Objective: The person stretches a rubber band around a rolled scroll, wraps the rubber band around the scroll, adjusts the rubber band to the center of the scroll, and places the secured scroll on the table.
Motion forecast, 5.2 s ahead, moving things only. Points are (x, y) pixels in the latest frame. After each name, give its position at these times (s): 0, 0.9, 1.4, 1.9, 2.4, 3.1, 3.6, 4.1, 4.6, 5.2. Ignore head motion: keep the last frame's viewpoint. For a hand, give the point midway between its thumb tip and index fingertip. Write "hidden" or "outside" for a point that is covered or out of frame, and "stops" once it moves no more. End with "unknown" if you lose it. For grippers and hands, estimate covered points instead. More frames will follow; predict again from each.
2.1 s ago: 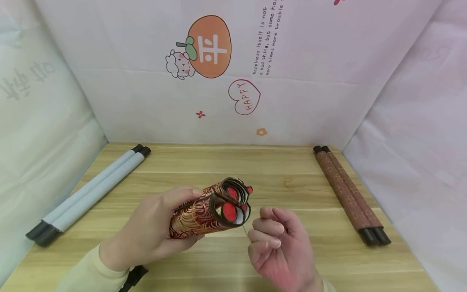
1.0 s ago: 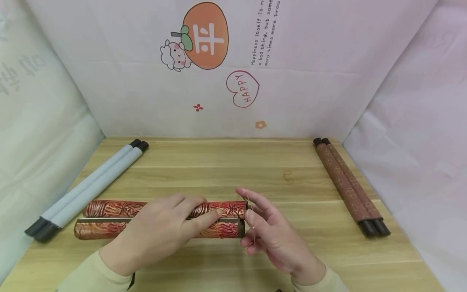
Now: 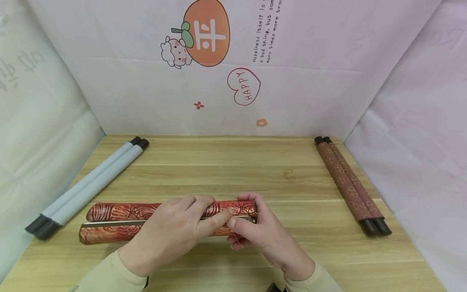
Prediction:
red and gold patterned scroll: (170, 221) (172, 222) (170, 219) (180, 219) (184, 221) (193, 222) (196, 222) (204, 216) (215, 216) (215, 217)
thin yellow rubber band: (237, 209) (227, 211) (220, 201) (229, 198) (230, 199) (233, 196) (234, 195) (243, 189) (260, 185) (260, 186)
left hand: (224, 215) (219, 209) (212, 204) (220, 205) (221, 206) (228, 206) (237, 212) (227, 212) (204, 222) (204, 228)
right hand: (236, 210) (248, 200) (250, 200) (238, 196) (230, 200) (236, 192) (228, 200) (240, 193) (255, 189) (268, 179)

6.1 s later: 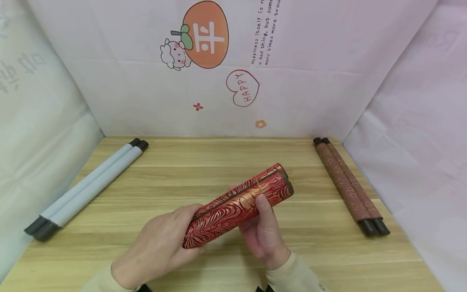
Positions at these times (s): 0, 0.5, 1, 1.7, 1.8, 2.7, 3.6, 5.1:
red and gold patterned scroll: (220, 216) (219, 215) (221, 217) (226, 210) (226, 209) (226, 215) (226, 211) (232, 207)
thin yellow rubber band: (259, 187) (255, 186) (257, 187) (254, 184) (254, 184) (247, 193) (245, 190) (243, 190)
left hand: (208, 227) (207, 228) (211, 231) (215, 225) (216, 225) (218, 229) (216, 225) (217, 218)
right hand: (256, 189) (254, 186) (267, 178) (233, 199) (234, 198) (253, 182) (240, 191) (234, 193)

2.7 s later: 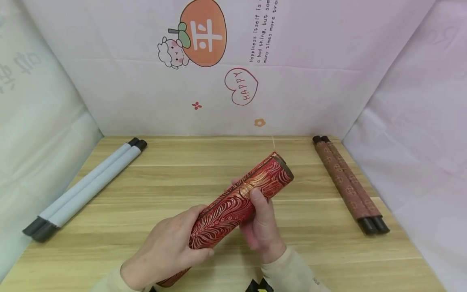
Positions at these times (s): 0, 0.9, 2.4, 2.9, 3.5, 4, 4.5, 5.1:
red and gold patterned scroll: (225, 215) (225, 211) (230, 207) (228, 206) (227, 209) (226, 209) (223, 205) (214, 206)
thin yellow rubber band: (246, 193) (243, 190) (242, 190) (243, 192) (239, 188) (237, 189) (235, 186) (227, 181)
left hand: (217, 229) (215, 225) (215, 218) (222, 223) (226, 225) (225, 225) (226, 221) (218, 220)
right hand: (252, 181) (239, 191) (233, 193) (254, 179) (243, 180) (237, 189) (226, 199) (246, 188)

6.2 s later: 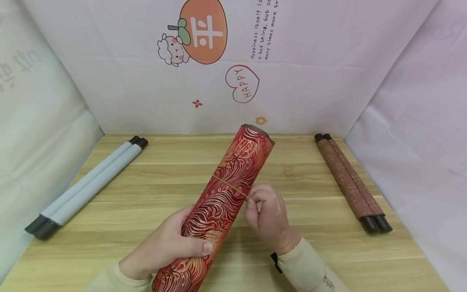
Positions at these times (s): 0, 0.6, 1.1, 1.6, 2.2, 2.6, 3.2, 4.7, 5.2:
thin yellow rubber band: (231, 187) (227, 199) (227, 190) (231, 188) (235, 195) (229, 197) (232, 200) (229, 197) (228, 192)
left hand: (219, 227) (219, 216) (211, 214) (204, 207) (206, 198) (209, 201) (206, 202) (212, 215) (224, 219)
right hand: (257, 199) (244, 209) (238, 203) (240, 198) (250, 203) (249, 204) (246, 191) (246, 206) (245, 202)

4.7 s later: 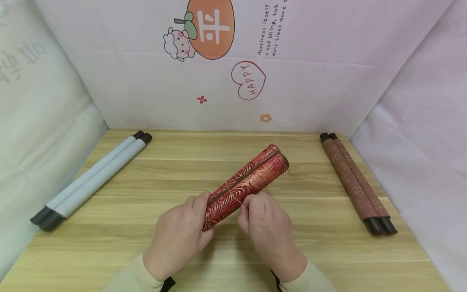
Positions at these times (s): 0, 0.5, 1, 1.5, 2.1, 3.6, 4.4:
red and gold patterned scroll: (225, 200) (224, 203) (224, 209) (225, 201) (224, 200) (223, 210) (221, 201)
left hand: (216, 213) (228, 217) (229, 223) (225, 216) (211, 206) (213, 202) (213, 210)
right hand: (250, 205) (249, 201) (254, 204) (249, 201) (248, 206) (235, 213) (241, 198)

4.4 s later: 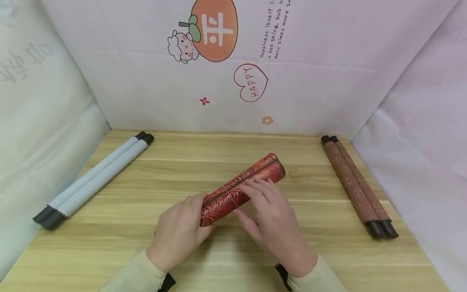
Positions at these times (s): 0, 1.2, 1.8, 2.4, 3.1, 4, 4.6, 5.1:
red and gold patterned scroll: (223, 201) (238, 191) (246, 192) (248, 196) (261, 202) (333, 172) (333, 176) (328, 180)
left hand: (215, 211) (233, 211) (242, 214) (256, 233) (277, 247) (219, 233) (217, 240) (219, 243)
right hand: (243, 199) (234, 193) (239, 188) (244, 192) (257, 190) (330, 168) (334, 175) (331, 176)

